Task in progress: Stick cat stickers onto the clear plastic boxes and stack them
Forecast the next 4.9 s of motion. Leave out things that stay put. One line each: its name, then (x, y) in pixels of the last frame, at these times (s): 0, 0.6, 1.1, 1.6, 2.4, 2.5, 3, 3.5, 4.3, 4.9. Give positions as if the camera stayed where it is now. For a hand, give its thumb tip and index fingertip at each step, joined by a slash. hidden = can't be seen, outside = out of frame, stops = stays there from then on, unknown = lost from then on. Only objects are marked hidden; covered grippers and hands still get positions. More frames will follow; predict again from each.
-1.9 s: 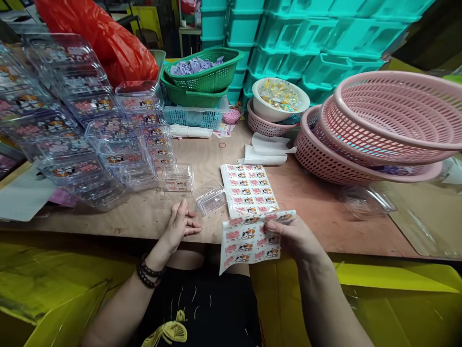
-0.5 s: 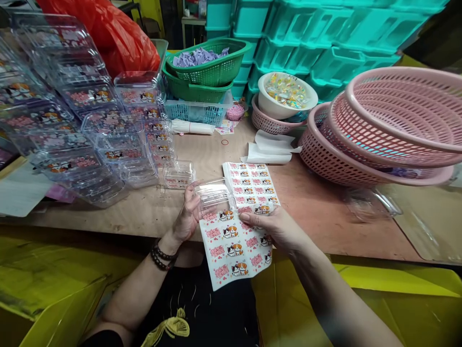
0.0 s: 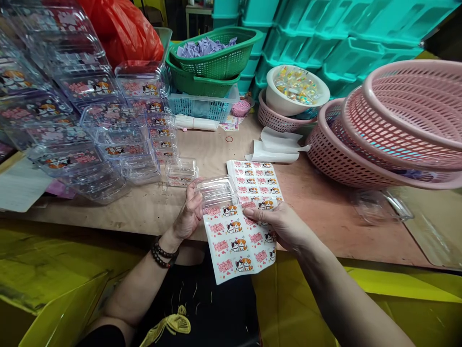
cat sticker sheet: (240, 238) (242, 238) (241, 237) (240, 235) (239, 236) (240, 235) (243, 237) (248, 244) (256, 273) (246, 252)
clear plastic box: (217, 194) (216, 193) (217, 193) (216, 193) (215, 194) (214, 194) (211, 192) (216, 198) (237, 211) (242, 212)
left hand: (201, 194)/(203, 181) (212, 202)/(203, 180) (205, 197)/(204, 180) (206, 199)/(204, 180) (217, 208)/(203, 180) (216, 208)/(201, 180) (214, 206)/(196, 177) (217, 208)/(203, 180) (223, 195)/(233, 192) (228, 205)/(236, 191)
right hand: (243, 211)/(240, 203) (243, 210)/(241, 203) (243, 210)/(240, 202) (242, 209)/(239, 202) (240, 210)/(240, 204) (240, 211)/(240, 205) (241, 210)/(241, 208) (279, 222)/(271, 220) (299, 257)/(288, 251) (269, 243)/(255, 243)

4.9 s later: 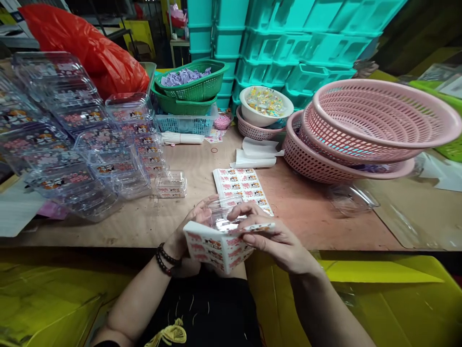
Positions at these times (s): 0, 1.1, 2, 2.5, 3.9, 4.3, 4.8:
cat sticker sheet: (224, 246) (212, 243) (210, 243) (213, 239) (214, 240) (216, 247) (234, 232)
clear plastic box: (224, 213) (210, 201) (208, 199) (207, 198) (201, 195) stops
left hand: (211, 209)/(219, 196) (195, 194)/(197, 190) (192, 197)/(194, 189) (198, 201)/(195, 190) (203, 201)/(191, 190) (199, 197)/(188, 189) (204, 206)/(188, 190)
right hand: (242, 235)/(232, 238) (215, 208)/(218, 212) (213, 206)/(216, 212) (213, 205)/(215, 210) (214, 206)/(214, 215) (225, 214)/(227, 226) (248, 200)/(231, 194)

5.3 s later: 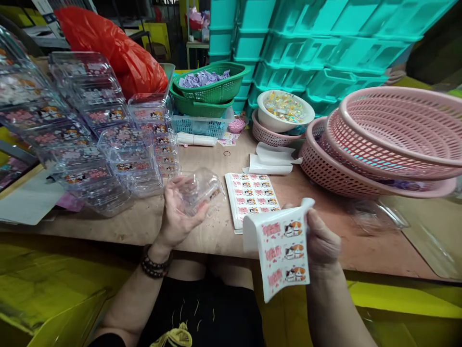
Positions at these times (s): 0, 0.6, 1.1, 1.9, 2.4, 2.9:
cat sticker sheet: (278, 249) (248, 254) (249, 254) (225, 212) (217, 208) (228, 188)
clear plastic box: (197, 190) (203, 200) (206, 208) (195, 165) (188, 171) (201, 149)
short stack of stickered clear boxes: (175, 185) (175, 185) (175, 185) (175, 185) (185, 186) (201, 164)
left hand: (206, 204)/(184, 178) (198, 204)/(189, 183) (205, 219)/(193, 188) (172, 203)/(162, 190) unknown
right hand: (305, 206)/(275, 208) (212, 214)/(209, 198) (218, 221)/(214, 194) (196, 187)/(199, 165) (191, 187)/(195, 164) (205, 165)/(209, 146)

